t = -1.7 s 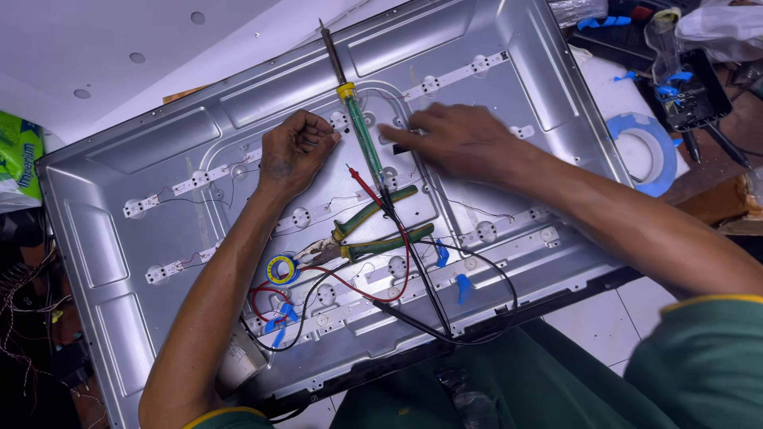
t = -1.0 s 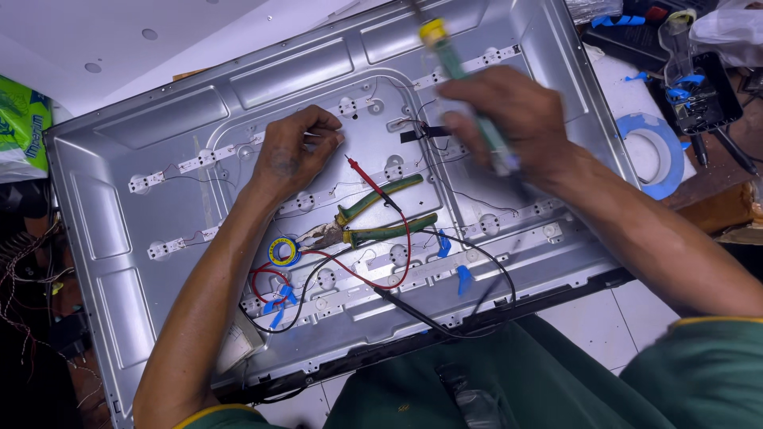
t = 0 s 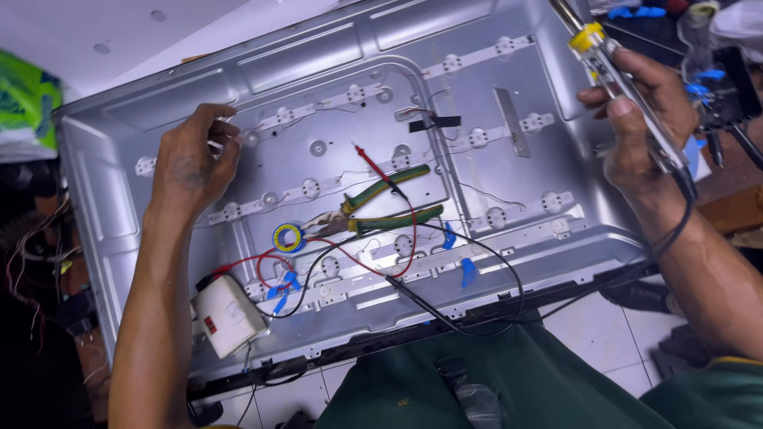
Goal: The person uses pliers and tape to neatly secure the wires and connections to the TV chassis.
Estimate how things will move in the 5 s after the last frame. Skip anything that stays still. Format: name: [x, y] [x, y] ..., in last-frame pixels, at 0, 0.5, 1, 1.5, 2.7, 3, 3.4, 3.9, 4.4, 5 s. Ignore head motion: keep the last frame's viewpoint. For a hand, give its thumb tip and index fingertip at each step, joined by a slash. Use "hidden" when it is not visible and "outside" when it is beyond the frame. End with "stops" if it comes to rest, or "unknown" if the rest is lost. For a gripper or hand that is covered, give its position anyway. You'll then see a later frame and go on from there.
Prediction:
green and yellow soldering iron: [603, 66] [576, 66] [477, 95] [532, 89] [506, 107] [554, 110] [631, 120] [545, 117] [536, 104] [495, 140]
small blue and yellow solder spool: [287, 237] [287, 237] [287, 237] [287, 237] [372, 197] [490, 154] [544, 147] [490, 155] [437, 105] [392, 73]
left hand: [230, 144]/[232, 115] [186, 187]/[198, 153] [248, 155]/[254, 150] [195, 149]/[194, 142] [387, 221]/[401, 194] [546, 150]/[546, 160] [582, 157]/[606, 127] [525, 159]/[529, 125] [474, 108]/[480, 101] [413, 68]/[401, 63]
right hand: [621, 97]/[623, 55] [593, 104]/[596, 54] [486, 138]/[480, 92] [539, 131]/[539, 83] [502, 163]/[494, 144] [550, 154]/[541, 139] [618, 158]/[615, 141] [531, 147]/[524, 143] [524, 131]/[517, 128] [492, 154]/[486, 138]

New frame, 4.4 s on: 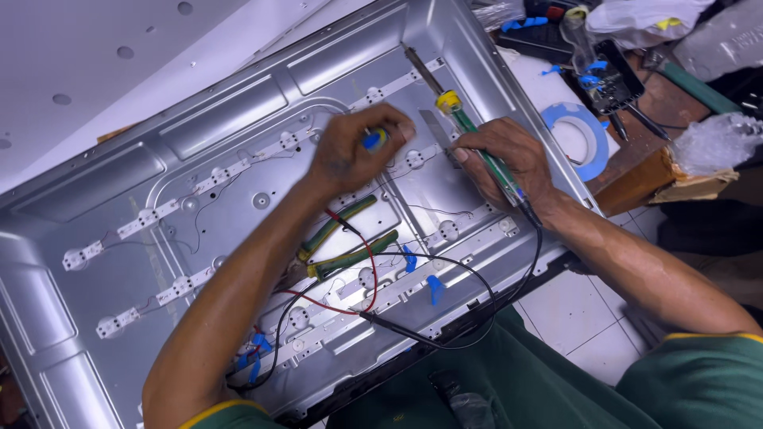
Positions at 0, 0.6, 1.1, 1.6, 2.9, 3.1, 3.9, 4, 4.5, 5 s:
green and yellow soldering iron: [464, 122] [431, 161] [423, 154] [422, 152] [419, 154] [421, 153] [420, 153] [421, 153] [419, 154] [438, 146]
small blue and yellow solder spool: [374, 139] [326, 113] [325, 117] [325, 119] [327, 117] [327, 118] [328, 118] [328, 119] [328, 118] [329, 138]
left hand: [409, 137]/[412, 130] [344, 106]/[331, 104] [340, 110]/[329, 108] [339, 112]/[329, 110] [341, 112]/[332, 111] [341, 112]/[332, 111] [343, 111]/[333, 111] [343, 112]/[333, 112] [344, 112]/[334, 112] [355, 163]/[373, 152]
right hand: [458, 150]/[452, 148] [435, 176]/[427, 163] [427, 164]/[417, 148] [425, 160]/[416, 147] [422, 162]/[413, 148] [422, 160]/[415, 147] [423, 159]/[414, 147] [424, 159]/[415, 147] [422, 160]/[413, 148] [442, 154]/[431, 141]

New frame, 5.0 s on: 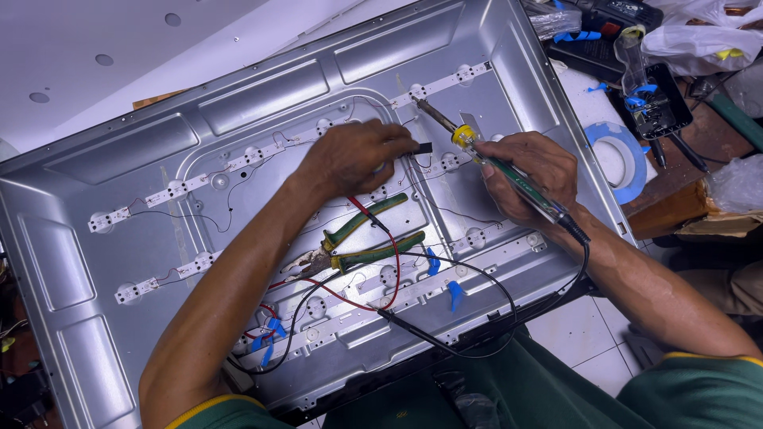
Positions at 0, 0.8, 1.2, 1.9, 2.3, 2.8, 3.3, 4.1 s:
green and yellow soldering iron: [484, 153] [462, 166] [461, 165] [468, 161] [482, 152] [491, 149] [485, 161] [528, 127]
small blue and yellow solder spool: [365, 131] [363, 166] [366, 161] [360, 143] [376, 138] [374, 140] [351, 103] [431, 145]
left hand: [392, 159]/[411, 151] [372, 165]/[386, 156] [376, 161]/[390, 150] [384, 138]/[393, 126] [386, 133]/[399, 118] [387, 143]/[387, 128] [370, 98]/[365, 98] [454, 141]/[448, 136]
right hand: [487, 162]/[476, 147] [467, 177]/[452, 158] [468, 177]/[452, 160] [474, 173]/[459, 155] [487, 164]/[471, 143] [493, 165]/[483, 146] [487, 171]/[480, 151] [526, 154]/[534, 113]

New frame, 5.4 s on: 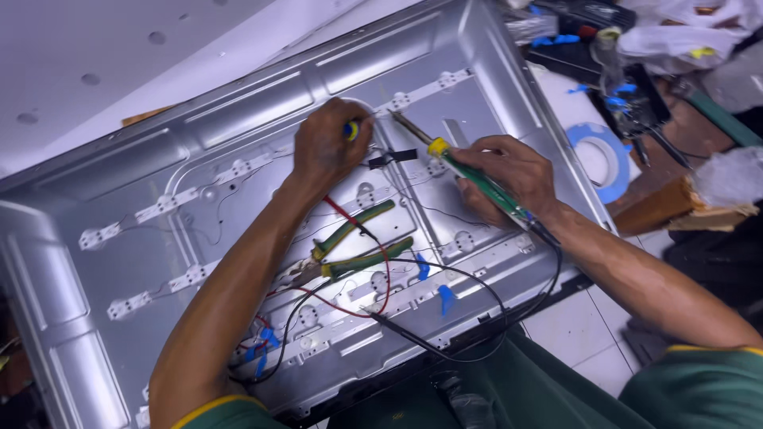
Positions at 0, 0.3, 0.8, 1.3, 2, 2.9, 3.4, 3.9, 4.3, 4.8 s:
green and yellow soldering iron: [460, 164] [456, 163] [448, 163] stops
right hand: [464, 179]/[453, 156] [462, 174]/[449, 153] [455, 175]/[443, 157] stops

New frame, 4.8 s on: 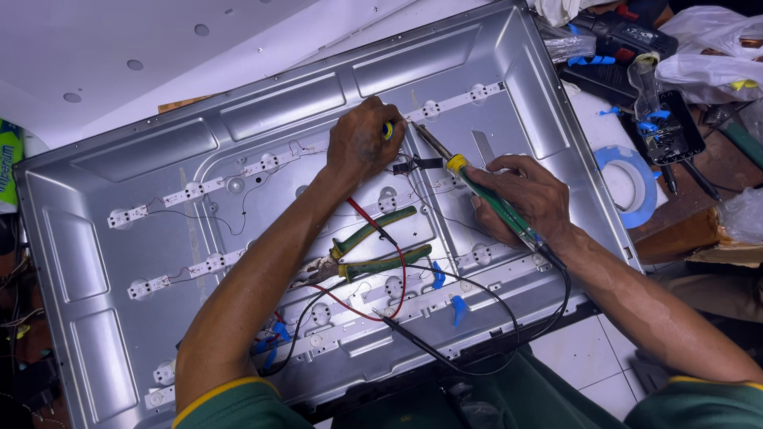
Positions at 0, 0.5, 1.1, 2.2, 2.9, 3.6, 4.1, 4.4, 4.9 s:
green and yellow soldering iron: [476, 181] [478, 180] [486, 176] [491, 175] [484, 176] [491, 173] [486, 179] stops
small blue and yellow solder spool: [387, 131] [377, 132] [327, 146] [341, 202] stops
left hand: [400, 123]/[397, 128] [394, 125]/[390, 126] [348, 139]/[355, 129] [351, 145]/[352, 145] [294, 141]/[284, 114] [343, 175]/[345, 173] [388, 128]/[387, 126] [396, 123]/[393, 127] [398, 125]/[393, 130]
right hand: [481, 195]/[467, 173] [484, 195]/[469, 172] [490, 189]/[479, 164] [494, 189]/[484, 163] [488, 190]/[485, 164] [492, 185]/[483, 161] [490, 191]/[477, 167] stops

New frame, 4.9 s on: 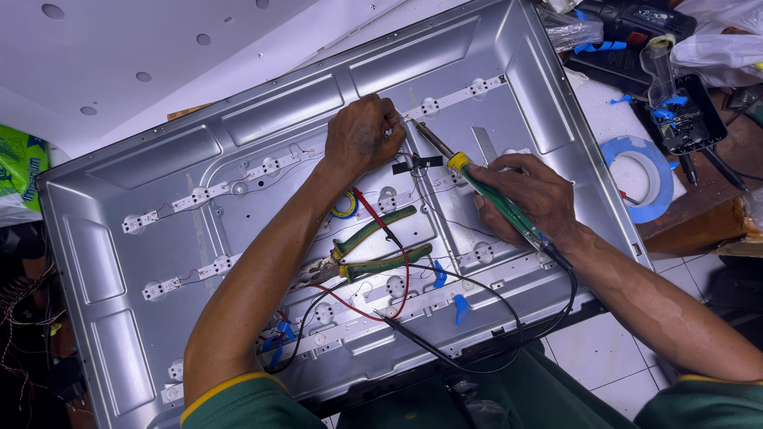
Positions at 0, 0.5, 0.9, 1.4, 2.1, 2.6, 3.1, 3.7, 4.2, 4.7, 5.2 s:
green and yellow soldering iron: [477, 180] [476, 177] [474, 179] [471, 178] [470, 179] [473, 179] [473, 180] [496, 147] [540, 85] [522, 84] [518, 94]
left hand: [395, 125]/[390, 130] [395, 125]/[392, 128] [395, 124]/[390, 128] [394, 125]/[391, 129] [395, 126]/[391, 128] [396, 125]/[390, 129] [395, 126]/[392, 129] [395, 125]/[392, 129] [381, 133]/[380, 135] [360, 200]/[357, 164] [368, 214]/[340, 172]
right hand: [484, 193]/[468, 171] [482, 194]/[468, 171] [480, 195]/[465, 171] [478, 195]/[462, 171] [475, 196]/[460, 172] [476, 197]/[461, 173] [479, 196]/[464, 172] [496, 176]/[490, 148] [537, 112]/[527, 89] [546, 114]/[509, 91] [540, 126]/[503, 102]

